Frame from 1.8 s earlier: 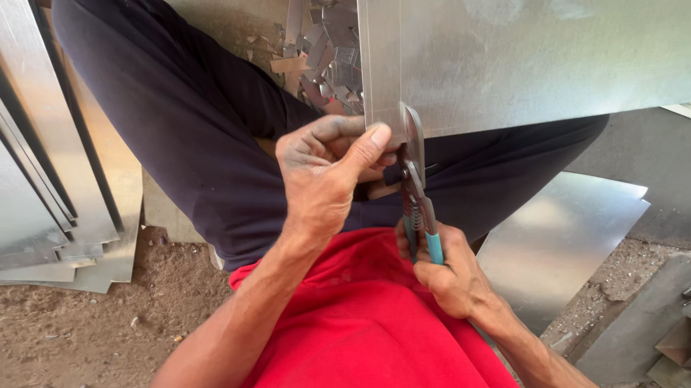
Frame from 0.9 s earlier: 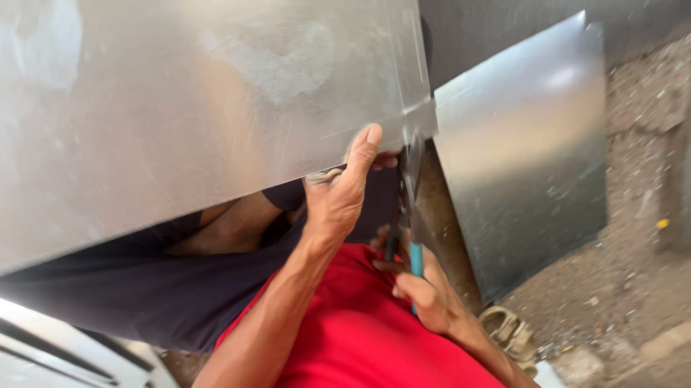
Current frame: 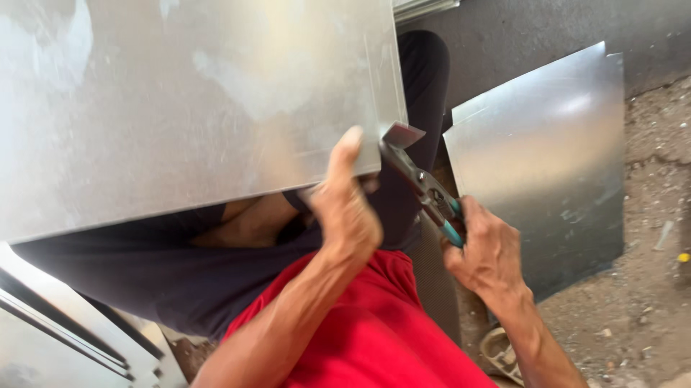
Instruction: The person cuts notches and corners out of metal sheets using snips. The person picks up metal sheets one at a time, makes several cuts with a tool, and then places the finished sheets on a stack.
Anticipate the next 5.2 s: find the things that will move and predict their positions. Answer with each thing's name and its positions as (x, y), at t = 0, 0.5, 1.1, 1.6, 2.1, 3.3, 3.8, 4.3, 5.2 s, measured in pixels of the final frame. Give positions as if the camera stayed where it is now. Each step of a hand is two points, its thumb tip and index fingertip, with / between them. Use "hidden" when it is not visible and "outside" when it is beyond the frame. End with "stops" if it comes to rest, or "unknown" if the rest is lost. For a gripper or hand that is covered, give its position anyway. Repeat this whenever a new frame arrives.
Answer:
tin snips with teal handles: (424, 189) (390, 201) (366, 215) (286, 241) (302, 234) (379, 204) (395, 191) (362, 200) (316, 209)
shiny metal sheet: (194, 97) (123, 137) (201, 103) (184, 133) (178, 146) (183, 143) (153, 133) (116, 138) (254, 106)
left hand: (362, 142)/(357, 137) (20, 229)/(86, 211) (151, 244)/(170, 232) (173, 251)/(178, 235) (161, 246)/(164, 236) (330, 150)/(333, 137) (289, 145)/(289, 140) (74, 228)/(93, 196) (212, 206)/(219, 193)
right hand: (463, 233)/(465, 225) (410, 263)/(409, 256) (381, 282)/(375, 279) (315, 330)/(286, 285) (327, 300)/(322, 296) (371, 279)/(354, 226) (430, 232)/(429, 228) (392, 250)/(392, 245) (342, 295)/(312, 256)

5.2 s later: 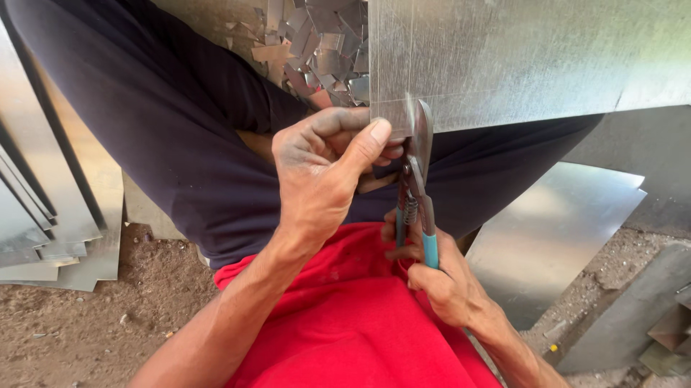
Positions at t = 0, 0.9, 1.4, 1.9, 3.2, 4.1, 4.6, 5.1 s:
tin snips with teal handles: (416, 183) (459, 228) (491, 226) (493, 200) (425, 255) (425, 255) (425, 255) (441, 256)
shiny metal sheet: (529, 56) outside (477, 13) (480, 13) outside (615, 319) (572, 267) (572, 267)
left hand: (383, 129)/(387, 119) (451, 105)/(454, 126) (533, 134)/(532, 125) (524, 146)/(520, 137) (29, 44)/(52, 28) (678, 342)/(637, 325) (503, 287)/(494, 281) outside
right hand: (417, 278)/(390, 225) (443, 294)/(424, 255) (473, 293)/(455, 238) (480, 269)/(468, 242) (368, 119)/(364, 78) outside (438, 309)/(460, 302) (429, 292)/(445, 267)

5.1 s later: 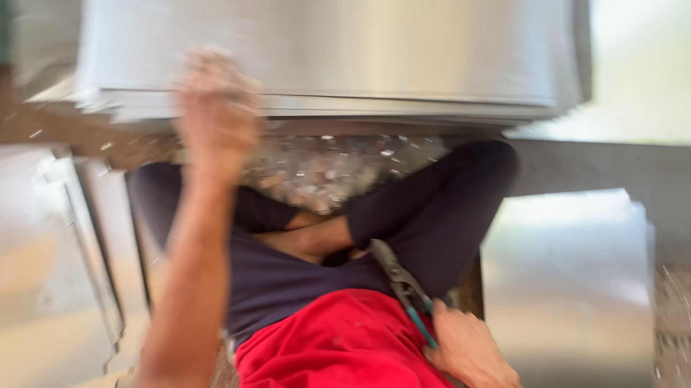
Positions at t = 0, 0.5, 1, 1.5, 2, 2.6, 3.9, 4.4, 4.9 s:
tin snips with teal handles: (406, 289) (416, 269) (248, 203) (256, 193) (300, 214) (404, 203) (417, 228) (320, 203) (311, 183)
shiny metal sheet: (324, 45) (216, 60) (227, 77) (234, 83) (259, 89) (302, 106) (245, 115) (335, 101) (330, 94)
left hand: (249, 83)/(226, 58) (157, 138)/(177, 145) (227, 171)/(235, 166) (231, 170)/(239, 166) (232, 129)/(250, 156) (392, 160)/(400, 159) (164, 156)/(181, 145) (302, 162)/(307, 158) (302, 163)/(310, 160)
right hand: (426, 342)/(440, 315) (419, 308)/(411, 298) (303, 283)/(296, 254) (316, 271)/(308, 260) (359, 280)/(355, 274) (387, 282)/(385, 244) (424, 289)/(418, 286) (361, 285)/(343, 252) (355, 273)/(346, 246)

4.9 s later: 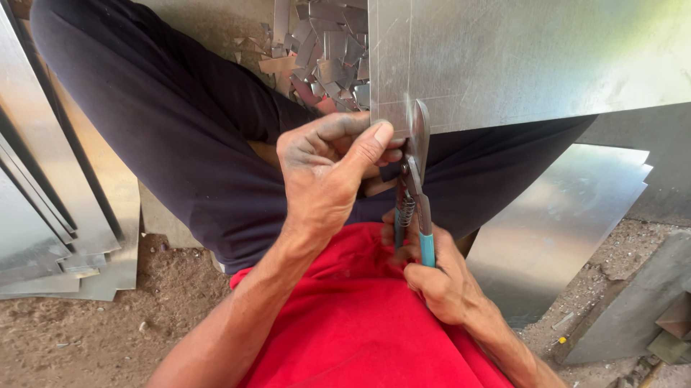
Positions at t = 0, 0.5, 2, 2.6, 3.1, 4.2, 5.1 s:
tin snips with teal handles: (413, 183) (405, 188) (492, 206) (477, 214) (413, 225) (368, 199) (475, 207)
shiny metal sheet: (529, 56) (532, 71) (357, 54) (280, 40) (433, 61) (414, 78) (343, 69)
left hand: (381, 131)/(387, 122) (383, 17)/(368, 74) (510, 132)/(502, 144) outside/(25, 57) (267, 157)/(279, 146) (275, 77)/(280, 122) (488, 150)/(485, 137)
right hand: (414, 275)/(390, 228) (407, 257)/(403, 255) (498, 260)/(498, 245) (458, 270)/(449, 264) (420, 306)/(391, 270) (382, 265)/(375, 264) (452, 272)/(442, 221)

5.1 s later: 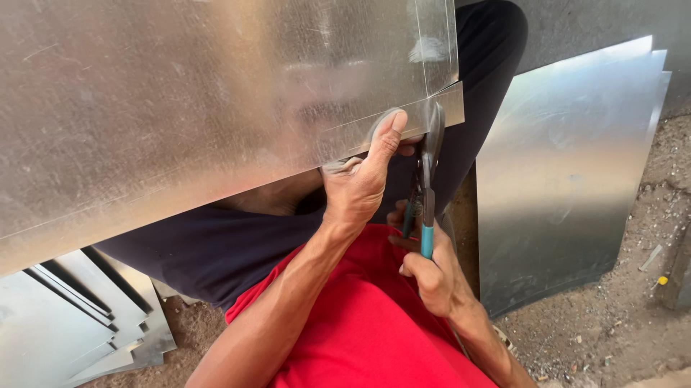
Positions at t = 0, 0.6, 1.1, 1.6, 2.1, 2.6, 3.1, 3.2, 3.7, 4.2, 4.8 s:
tin snips with teal handles: (425, 183) (453, 179) (439, 199) (322, 214) (305, 196) (367, 217) (429, 170) (430, 166) (446, 177) (403, 255) (403, 255)
shiny metal sheet: (216, 97) (217, 98) (195, 87) (332, 47) (294, 66) (315, 64) (243, 64) (238, 71) (217, 60) (81, 96) (346, 77)
small square metal offcut: hidden hidden hidden hidden hidden hidden hidden hidden (422, 111) (395, 155) hidden
left hand: (399, 125)/(399, 111) (398, 122)/(398, 107) (29, 217)/(50, 181) (212, 171)/(222, 161) (208, 176)/(217, 166) (206, 133)/(245, 129) (411, 106)/(412, 97) (409, 107)/(408, 95) (378, 106)/(372, 106) (391, 175)/(378, 160) (207, 199)/(205, 207)
right hand: (411, 259)/(400, 206) (475, 234)/(474, 220) (438, 253)/(433, 245) (352, 293)/(322, 250) (341, 261)/(328, 251) (407, 269)/(383, 245) (408, 247)/(395, 200) (411, 248)/(398, 199) (465, 224)/(470, 214) (419, 205)/(419, 177) (509, 276)/(506, 276)

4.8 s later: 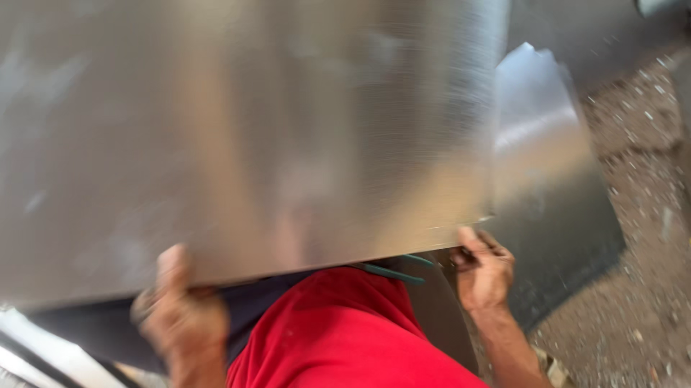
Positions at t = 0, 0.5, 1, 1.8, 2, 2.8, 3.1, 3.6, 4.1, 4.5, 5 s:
tin snips with teal handles: (391, 269) (391, 269) (391, 269) (349, 230) (279, 224) (206, 236) (219, 234) (319, 186) (306, 175) (351, 168) (330, 187)
shiny metal sheet: (248, 135) (485, 183) (477, 134) stops
shiny metal sheet: hidden (220, 21) (220, 21) (142, 74) (152, 51) (170, 100) (177, 97) (145, 160) (164, 178) (144, 177) (121, 174)
left hand: (175, 259)/(177, 267) (454, 197)/(445, 200) (366, 169)/(363, 165) outside/(1, 277) (95, 236)/(106, 225) (111, 246)/(118, 237) (74, 214)/(98, 227) (230, 158)/(242, 161) (257, 138)/(260, 131) (233, 133)/(246, 130) outside
right hand: (468, 234)/(466, 235) (519, 335)/(520, 332) (506, 269)/(511, 262) (362, 256)/(358, 251) (319, 258)/(304, 251) (253, 276)/(244, 271) (266, 266)/(266, 269) (335, 253)/(324, 226) (322, 238)/(310, 217) (391, 200)/(396, 190) (357, 224)/(353, 221)

